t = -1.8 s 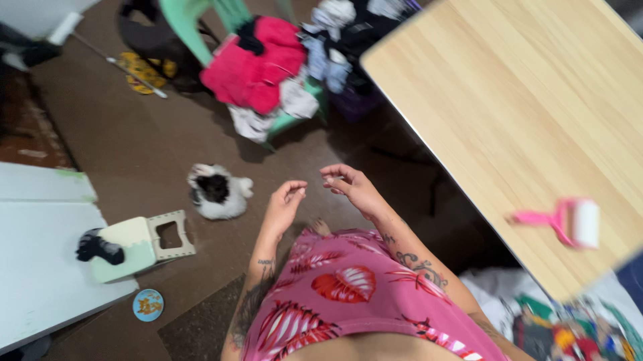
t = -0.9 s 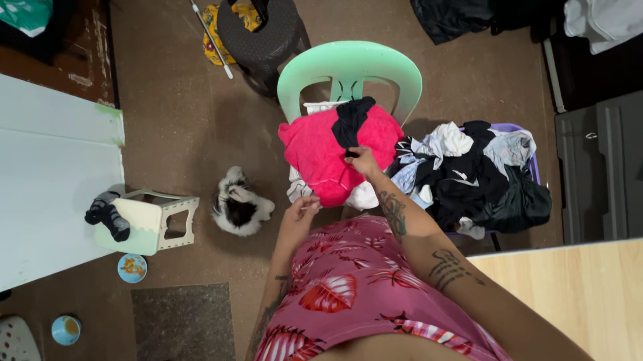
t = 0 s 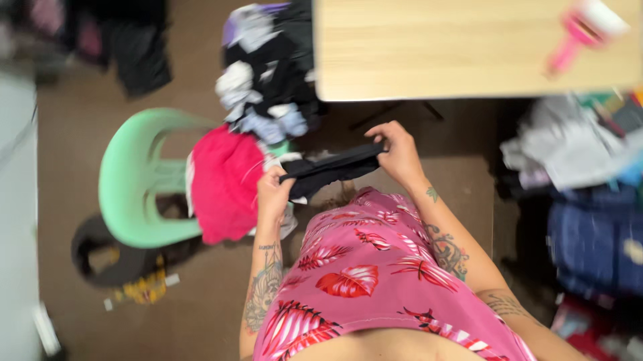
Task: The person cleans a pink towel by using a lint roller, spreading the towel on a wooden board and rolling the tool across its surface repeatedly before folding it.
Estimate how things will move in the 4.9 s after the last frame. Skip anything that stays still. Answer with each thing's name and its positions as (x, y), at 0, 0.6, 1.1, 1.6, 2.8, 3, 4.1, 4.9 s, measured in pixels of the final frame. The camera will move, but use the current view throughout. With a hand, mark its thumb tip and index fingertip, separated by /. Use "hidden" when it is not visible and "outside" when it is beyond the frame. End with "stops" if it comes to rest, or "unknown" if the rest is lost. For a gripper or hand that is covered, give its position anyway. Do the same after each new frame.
pink towel: (226, 183) (226, 183) (226, 183) (226, 183) (226, 183) (226, 183) (226, 183) (318, 97)
small black garment: (332, 169) (378, 251) (512, 275) (621, 325) outside stops
left hand: (295, 176)/(288, 178) (332, 200)/(337, 203) (493, 179)/(489, 193) (520, 253)/(516, 235) (606, 300)/(617, 290) (584, 311)/(587, 299) (420, 251)/(415, 237) (333, 147)/(299, 139)
right hand: (384, 153)/(370, 136) (390, 227)/(384, 221) (428, 269)/(406, 263) (502, 305)/(501, 297) (587, 297)/(600, 282) (583, 305)/(591, 288) (413, 218)/(406, 211) (328, 150)/(321, 149)

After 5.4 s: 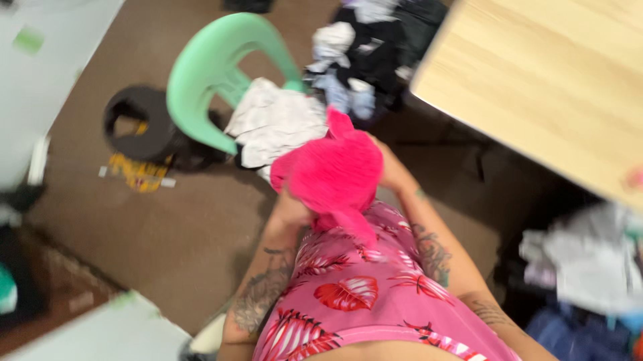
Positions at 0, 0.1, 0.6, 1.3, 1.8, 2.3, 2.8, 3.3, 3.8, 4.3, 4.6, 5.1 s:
pink towel: (334, 175) (327, 184) (436, 251) (415, 277) (384, 285) (447, 325) (455, 341) (439, 314) outside outside outside (465, 333)
left hand: (330, 191)/(324, 162) (300, 163)/(300, 142) (353, 198)/(370, 185) (352, 231)/(361, 239) (385, 253)/(397, 253) (323, 173)/(328, 160) (312, 163)/(302, 156) (330, 202)/(333, 204) (378, 210)/(378, 213) (411, 217)/(399, 196) (394, 220)/(395, 220) (372, 166)/(375, 166)
right hand: (348, 166)/(346, 135) (376, 182)/(378, 161) (491, 262)/(483, 254) (442, 308)/(419, 288) (391, 272)/(388, 264) outside outside outside/(503, 345) (503, 351)/(491, 330) outside outside outside

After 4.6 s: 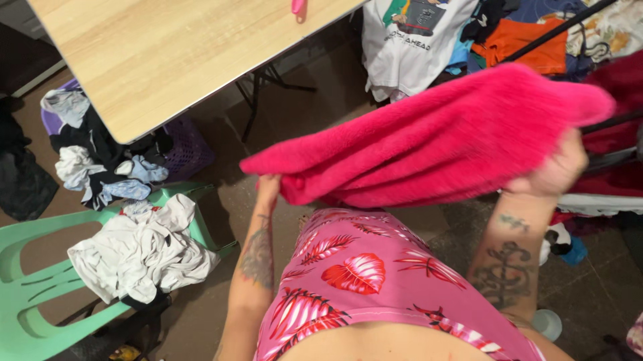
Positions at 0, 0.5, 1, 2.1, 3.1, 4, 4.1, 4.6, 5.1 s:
pink towel: (432, 140) (330, 149) (304, 137) (323, 200) (265, 211) (331, 194) (330, 198) (328, 214) (322, 197)
left hand: (282, 166)/(285, 165) (196, 166)/(200, 163) (99, 177)/(104, 172) (188, 244)/(173, 234) (193, 215)/(189, 208) (302, 216)/(296, 198) (316, 214)/(302, 190) (322, 215)/(318, 202) (320, 205)/(318, 189)
right hand: (569, 116)/(547, 93) (467, 76)/(456, 86) (466, 68)/(459, 63) (446, 170)/(445, 145) (367, 183)/(364, 178) (342, 189)/(340, 155) (337, 195)/(337, 163) (340, 200)/(343, 197) (331, 195)/(327, 191)

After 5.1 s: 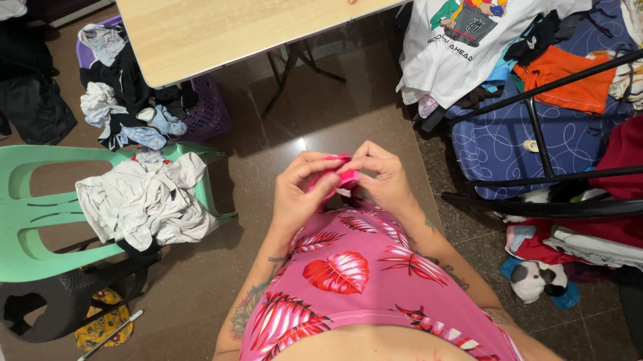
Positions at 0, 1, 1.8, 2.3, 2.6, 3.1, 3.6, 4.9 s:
pink towel: (340, 175) (311, 185) (247, 187) (269, 177) (263, 184) (274, 178) (292, 162) (229, 32)
left hand: (336, 182)/(338, 165) (290, 179)/(294, 180) (151, 174)/(155, 171) (136, 194)/(140, 192) (110, 199)/(116, 198) (93, 203)/(102, 203) (108, 184)/(117, 184) (81, 8)/(83, 0)
right hand: (349, 176)/(345, 170) (327, 199)/(326, 196) (331, 216)/(328, 202) (379, 162)/(383, 160) (408, 157)/(408, 152) (420, 143)/(426, 145) (459, 121)/(460, 115) outside

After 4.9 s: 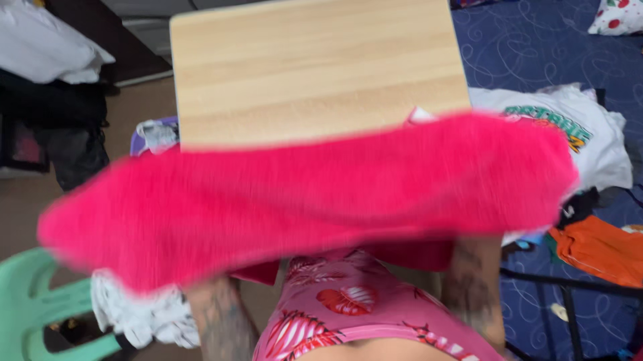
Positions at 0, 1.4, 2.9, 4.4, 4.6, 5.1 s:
pink towel: (311, 201) (296, 96) (305, 100) (294, 116) stops
pink lint roller: hidden (499, 130) (424, 107) (241, 177) (262, 186) (311, 180)
left hand: (173, 169)/(172, 153) (354, 152)/(348, 128) (322, 121)/(305, 96) (224, 173)/(236, 168) (246, 182)/(256, 174) (291, 180)/(291, 165)
right hand: (474, 131)/(502, 116) (500, 126)/(525, 115) (457, 89)/(438, 87) (265, 200)/(280, 178) (303, 183)/(288, 185) (327, 173)/(323, 167)

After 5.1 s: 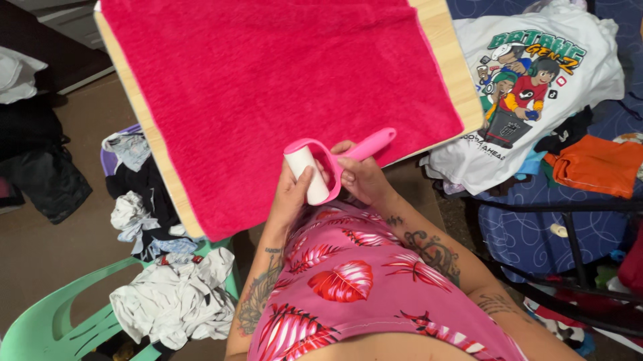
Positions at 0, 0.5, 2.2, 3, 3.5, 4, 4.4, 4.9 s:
pink lint roller: (330, 165) (346, 156) (485, 88) (398, 128) (266, 205) (274, 193) (376, 166) (378, 127)
left hand: (310, 170)/(305, 153) (280, 164)/(258, 149) (322, 145)/(316, 126) (251, 169)/(247, 156) (223, 185)/(213, 165) (215, 179)/(209, 161) (211, 186)/(199, 165) (214, 192)/(202, 172)
right hand: (345, 156)/(339, 149) (349, 161)/(347, 157) (484, 95)/(483, 97) (410, 122)/(407, 117) (261, 213)/(256, 206) (286, 202)/(284, 193) (378, 163)/(379, 160) (372, 121)/(373, 121)

